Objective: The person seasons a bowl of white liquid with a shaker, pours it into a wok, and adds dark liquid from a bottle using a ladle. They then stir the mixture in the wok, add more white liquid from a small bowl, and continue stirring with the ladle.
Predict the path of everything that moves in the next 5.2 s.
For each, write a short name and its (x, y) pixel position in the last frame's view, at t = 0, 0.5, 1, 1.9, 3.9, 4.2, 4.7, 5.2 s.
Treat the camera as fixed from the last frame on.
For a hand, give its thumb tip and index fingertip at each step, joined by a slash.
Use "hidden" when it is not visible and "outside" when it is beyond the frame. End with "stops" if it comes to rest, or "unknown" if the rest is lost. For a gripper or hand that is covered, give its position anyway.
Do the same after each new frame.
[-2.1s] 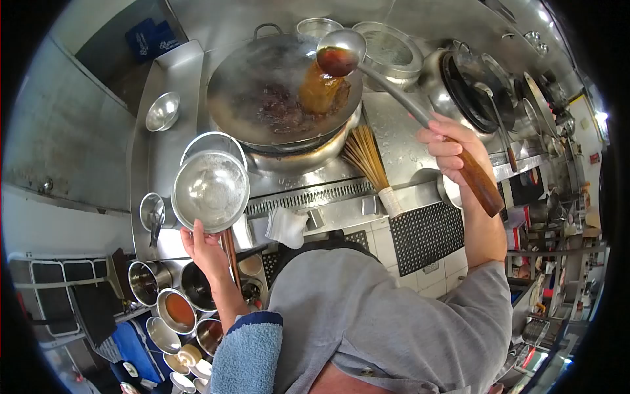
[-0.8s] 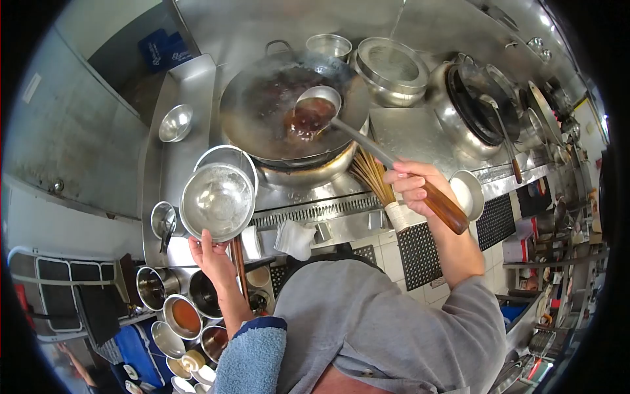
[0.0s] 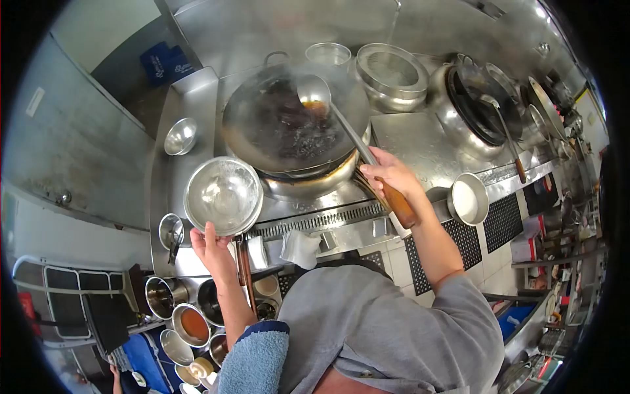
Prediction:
steel ladle with wooden handle: (354, 138) (373, 141) (387, 153) hidden (376, 201) (366, 193) (361, 168) (367, 161)
shallow steel bowl: (223, 196) (235, 136) (288, 107) hidden (297, 113) (241, 95) (239, 109) (258, 118)
left hand: (208, 224)/(206, 224) (221, 152)/(220, 161) (273, 113)/(266, 119) unknown
right hand: (364, 168)/(360, 155) (408, 158)/(387, 155) (406, 187)/(385, 169) unknown

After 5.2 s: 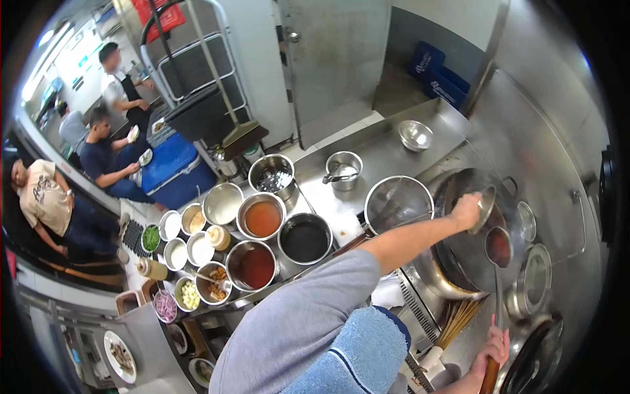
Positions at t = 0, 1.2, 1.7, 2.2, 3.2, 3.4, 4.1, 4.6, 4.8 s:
steel ladle with wooden handle: (498, 310) (512, 299) (509, 310) (513, 301) (494, 314) (498, 315) (524, 329) (533, 348) (524, 366)
shallow steel bowl: (483, 210) (494, 224) (489, 202) (494, 229) (505, 194) (497, 180) (497, 199) (493, 344) (506, 331)
left hand: (475, 207)/(476, 201) (487, 219)/(485, 217) (482, 193)/(477, 193) (488, 213)/(485, 211) (486, 194)/(483, 195) (477, 183)/(475, 186) (481, 208)/(482, 197) (493, 335)/(492, 336) (505, 324)/(504, 324)
right hand: (508, 331)/(496, 316) (494, 320)/(498, 309) (502, 329)/(501, 330) (494, 324)/(501, 307) (464, 343)/(492, 332) (466, 348)/(486, 334) (506, 341)/(516, 332) (532, 355)/(530, 352) (521, 377)/(520, 369)

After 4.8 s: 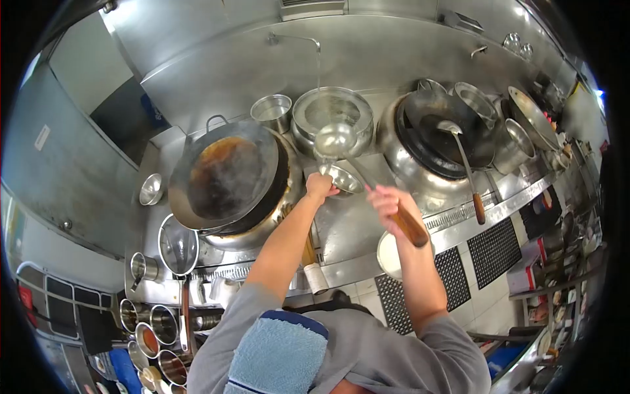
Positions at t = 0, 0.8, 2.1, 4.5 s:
steel ladle with wooden handle: (366, 181) (338, 80) (294, 197) hidden
shallow steel bowl: (342, 178) (317, 177) (192, 270) hidden
left hand: (331, 179)/(331, 179) (307, 198)/(309, 195) (201, 293)/(197, 296) unknown
right hand: (383, 186)/(369, 186) (327, 97)/(336, 85) (302, 243)/(297, 215) (228, 325)/(208, 326)

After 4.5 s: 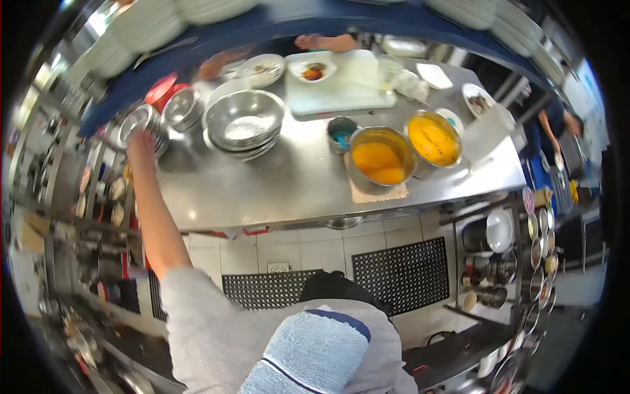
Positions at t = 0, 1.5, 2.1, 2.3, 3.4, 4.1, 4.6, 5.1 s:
left hand: (135, 136)/(137, 129) (493, 316)/(494, 313) (493, 354)/(492, 354) (488, 363)/(485, 363) outside outside outside outside
right hand: (502, 387)/(512, 383) (491, 393)/(492, 391) outside outside unknown

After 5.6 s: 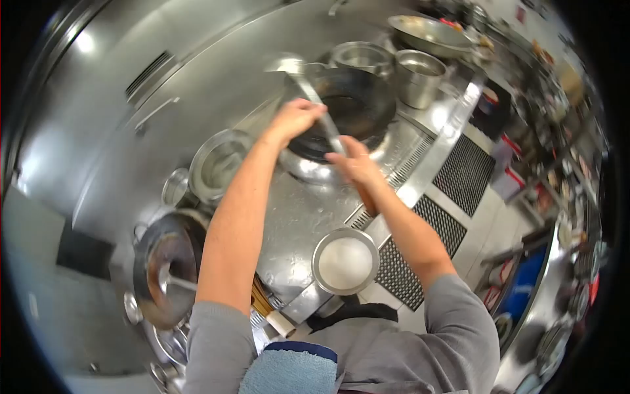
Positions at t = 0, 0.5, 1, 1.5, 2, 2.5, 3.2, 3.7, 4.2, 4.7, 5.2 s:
steel ladle with wooden handle: (185, 285) (185, 285) (188, 295) (176, 297) (184, 307) (204, 308) (188, 281) (186, 325) (277, 270) (250, 204) (211, 212)
steel ladle with wooden handle: (328, 125) (372, 138) (373, 148) stops
steel bowl of white liquid: (345, 261) (345, 261) (345, 261) (345, 261) (345, 261) (345, 261) (345, 261) (345, 261) (345, 261) (345, 261) (326, 282)
left hand: (324, 111)/(315, 109) (230, 346)/(232, 321) (287, 390)/(286, 388) outside outside outside outside (294, 393)/(295, 393) (322, 336)/(321, 324) (324, 311)/(313, 300) (315, 318)/(304, 302)
right hand: (330, 159)/(338, 148) (385, 158)/(387, 149) (217, 304)/(203, 286) (195, 312)/(185, 295) (201, 316)/(186, 302) (231, 312)/(207, 302) (212, 288)/(196, 276) (195, 350)/(196, 342) (297, 281)/(288, 280) (252, 221)/(257, 215) (201, 210)/(207, 210)

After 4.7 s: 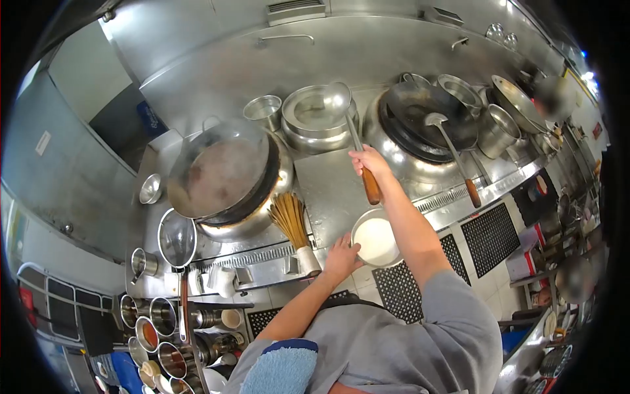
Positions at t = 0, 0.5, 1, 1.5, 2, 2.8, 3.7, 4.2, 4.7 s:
steel ladle with wooden handle: (355, 140) (316, 129) (326, 126) (371, 143) (429, 260) (436, 274) (427, 211) (361, 133) (377, 142)
left hand: (362, 263)/(357, 248) (350, 265)/(348, 246) (345, 256)/(341, 239) (357, 248)/(354, 251) (354, 248)/(352, 246) (362, 252)/(358, 248) stops
right hand: (350, 153)/(355, 151) (310, 123)/(316, 126) (322, 139)/(325, 139) (391, 142)/(374, 147) (451, 275)/(432, 273) (441, 306)/(439, 283) (439, 240)/(430, 228) (357, 146)/(361, 146) (392, 136)/(378, 142)

